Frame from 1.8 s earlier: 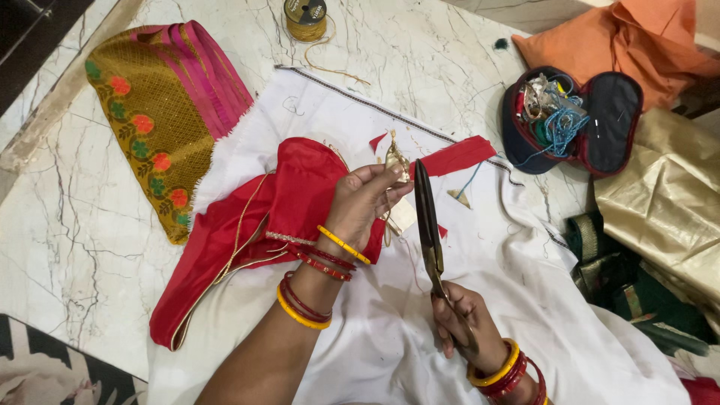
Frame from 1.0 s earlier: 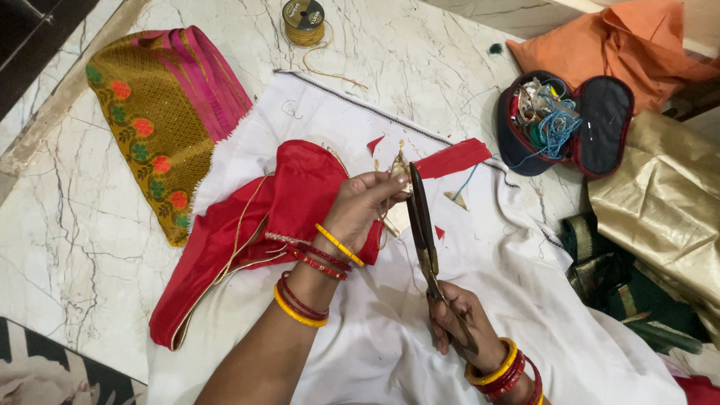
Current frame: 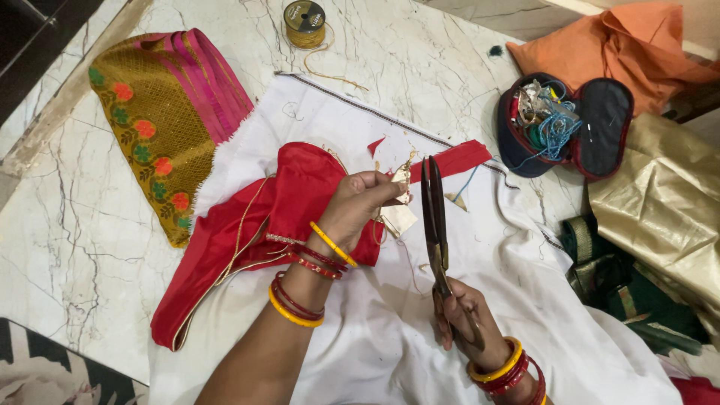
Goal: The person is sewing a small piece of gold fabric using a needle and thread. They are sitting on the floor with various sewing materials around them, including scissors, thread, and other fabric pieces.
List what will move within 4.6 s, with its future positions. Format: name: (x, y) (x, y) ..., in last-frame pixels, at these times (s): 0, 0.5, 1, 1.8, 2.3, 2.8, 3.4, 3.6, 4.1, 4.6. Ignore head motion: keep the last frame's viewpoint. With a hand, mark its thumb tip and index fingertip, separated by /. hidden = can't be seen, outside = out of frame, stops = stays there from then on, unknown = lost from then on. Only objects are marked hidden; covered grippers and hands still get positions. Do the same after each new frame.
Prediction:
metal tailor's scissors: (438, 252) (430, 254) (434, 253) (469, 207) (459, 212) stops
small gold fabric cone on a cord: (401, 185) (397, 186) (399, 187) (392, 170) (408, 200) (423, 194) (392, 244) (372, 291) (348, 386) outside
left hand: (399, 186)/(402, 190) (394, 190)/(386, 197) (396, 189)/(389, 198) (386, 170)/(407, 172) (408, 192)/(419, 196) (411, 212)/(405, 203) (386, 254)/(393, 250) (367, 297)/(378, 288) (348, 391)/(341, 384) (337, 403)/(334, 387)
right hand: (452, 298)/(441, 314) (444, 308)/(441, 319) (432, 301)/(436, 311) (453, 236)/(466, 245) (425, 222)/(415, 212) (424, 215)/(426, 211) (402, 272)/(414, 253) (388, 331)/(391, 310) outside outside

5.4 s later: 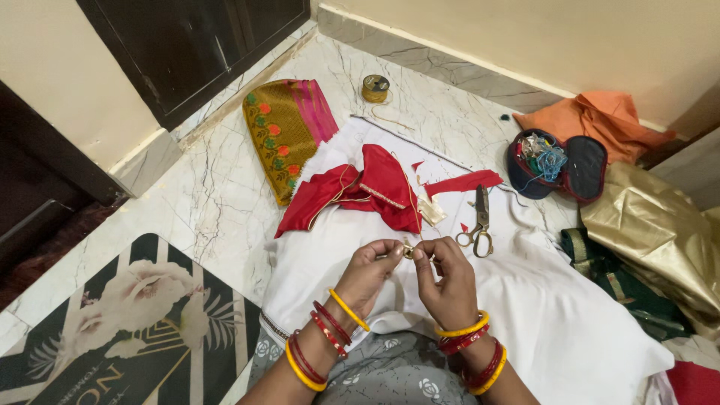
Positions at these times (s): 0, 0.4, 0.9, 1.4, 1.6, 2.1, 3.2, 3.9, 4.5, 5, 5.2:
small gold fabric cone on a cord: (407, 251) (407, 252) (407, 251) (412, 247) (415, 249) (417, 249) (409, 250) (418, 251) (418, 255) (422, 257) (425, 260)
left hand: (400, 250)/(404, 246) (401, 253)/(404, 250) (402, 251)/(404, 249) (408, 250)/(410, 249) (410, 249)/(411, 250) (403, 248)/(401, 235) (401, 246)/(406, 249) (410, 248)/(414, 249) (413, 249)/(418, 246) (417, 256)/(420, 257) (420, 261)/(428, 261)
right hand: (416, 251)/(418, 251) (417, 254)/(416, 256) (417, 253)/(416, 257) (421, 256)/(418, 255) (420, 257)/(416, 254) (423, 255)/(419, 257) (424, 260)/(423, 257) (417, 264)/(418, 252) (425, 261)/(423, 254) (428, 259)/(427, 262) (431, 259)/(431, 261)

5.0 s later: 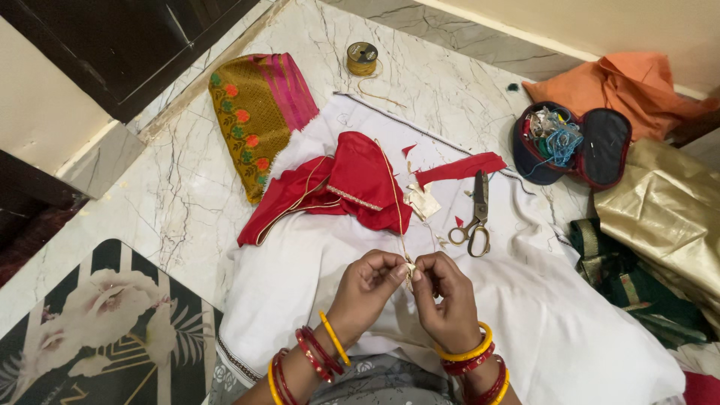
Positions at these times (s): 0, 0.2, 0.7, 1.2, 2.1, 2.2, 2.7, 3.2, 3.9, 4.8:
small gold fabric cone on a cord: (409, 269) (413, 274) (402, 259) (391, 248) (439, 201) (443, 199) (442, 208) (442, 211) (434, 211) (432, 223)
left hand: (403, 268)/(408, 267) (406, 276)/(416, 274) (395, 263)/(401, 259) (384, 245)/(389, 245) (437, 210)/(427, 202) (436, 209)/(433, 200) (430, 211)/(428, 211) (430, 215)/(424, 211) (425, 201)/(420, 205) (422, 224)/(426, 216)
right hand: (416, 273)/(415, 275) (420, 273)/(419, 275) (419, 268)/(416, 267) (417, 271)/(417, 266) (450, 209)/(451, 211) (451, 210)/(451, 213) (453, 215)/(451, 219) (455, 215)/(456, 214) (452, 216)/(453, 216) (456, 225)/(449, 217)

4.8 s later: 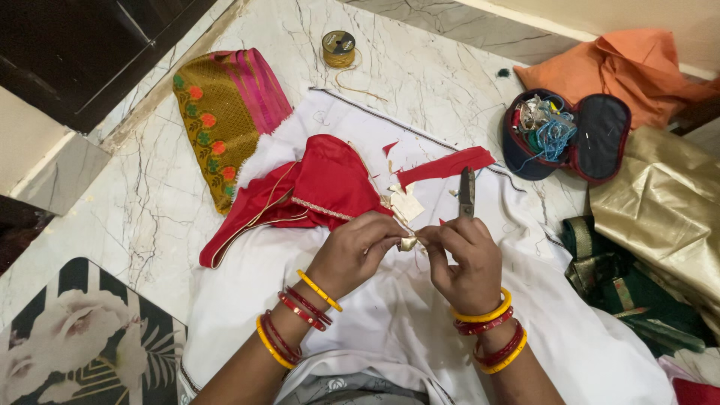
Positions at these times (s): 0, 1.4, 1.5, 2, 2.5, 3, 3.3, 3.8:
left hand: (396, 242)/(400, 233) (405, 255)/(393, 228) (403, 254)/(393, 223) (394, 239)/(398, 226) (395, 245)/(395, 224) (393, 244)/(387, 236) (404, 253)/(390, 243) (390, 243)/(387, 242)
right hand: (433, 241)/(424, 234) (438, 236)/(434, 240) (437, 236)/(433, 240) (440, 241)/(432, 241) (418, 245)/(417, 239) (420, 242)/(417, 240) (414, 247)/(411, 244) (415, 248)/(406, 243)

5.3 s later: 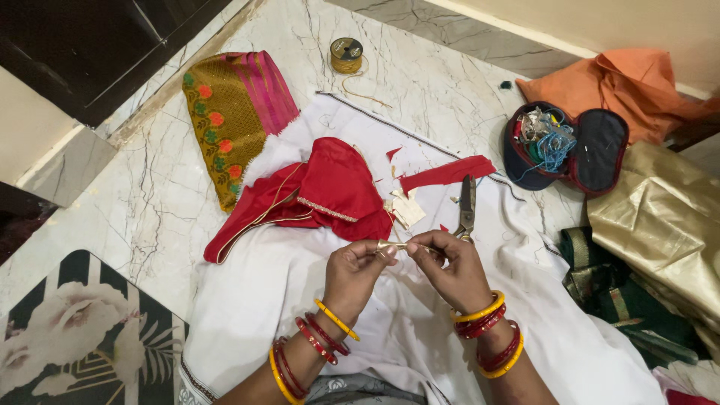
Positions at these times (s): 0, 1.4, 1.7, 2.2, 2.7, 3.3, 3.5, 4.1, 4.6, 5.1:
small gold fabric cone on a cord: (388, 246) (367, 245) (361, 251) (331, 253) (359, 274) (388, 284) (399, 275) (400, 293) (412, 292) (408, 292)
left hand: (391, 250)/(395, 248) (358, 239)/(342, 232) (346, 248)/(335, 241) (317, 256)/(309, 248) (347, 282)/(336, 259) (362, 279)/(359, 268) (367, 283)/(365, 271) (386, 293)/(395, 281) (398, 297)/(400, 290) (398, 305)/(399, 299)
right hand: (412, 251)/(410, 248) (395, 260)/(387, 266) (407, 267)/(400, 272) (385, 295)/(397, 267) (413, 318)/(415, 307) (396, 304)/(396, 297) (407, 299)/(402, 296) (419, 302)/(417, 289) (408, 310)/(427, 296) (408, 314)/(419, 294)

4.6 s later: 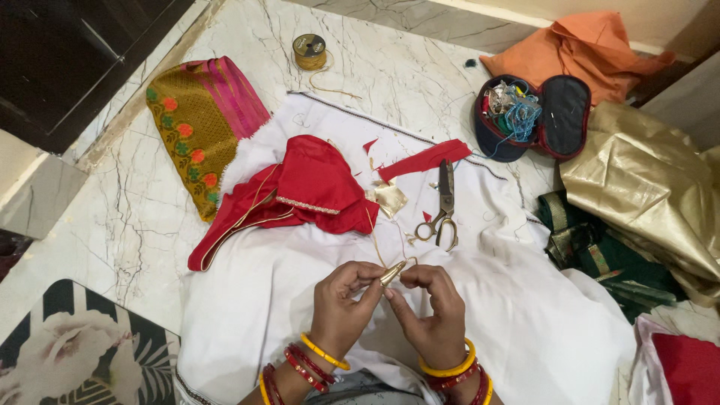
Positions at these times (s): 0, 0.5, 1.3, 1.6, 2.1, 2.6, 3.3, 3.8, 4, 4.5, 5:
left hand: (380, 280)/(380, 273) (379, 287)/(380, 281) (375, 281)/(377, 277) (383, 282)/(391, 281) (384, 275)/(394, 284) (383, 276)/(390, 279) (386, 275)/(384, 270) (382, 273)/(369, 270) (387, 272)/(375, 274) (387, 277)/(390, 276) (379, 271)/(379, 271)
right hand: (389, 291)/(405, 275) (389, 294)/(397, 273) (391, 285)/(392, 280) (396, 282)/(397, 275) (399, 283)/(400, 279) (398, 287)/(392, 287) (403, 281)/(399, 277) (398, 284)/(391, 282) (399, 282)/(394, 280) (402, 282)/(397, 279) (394, 285)/(390, 284)

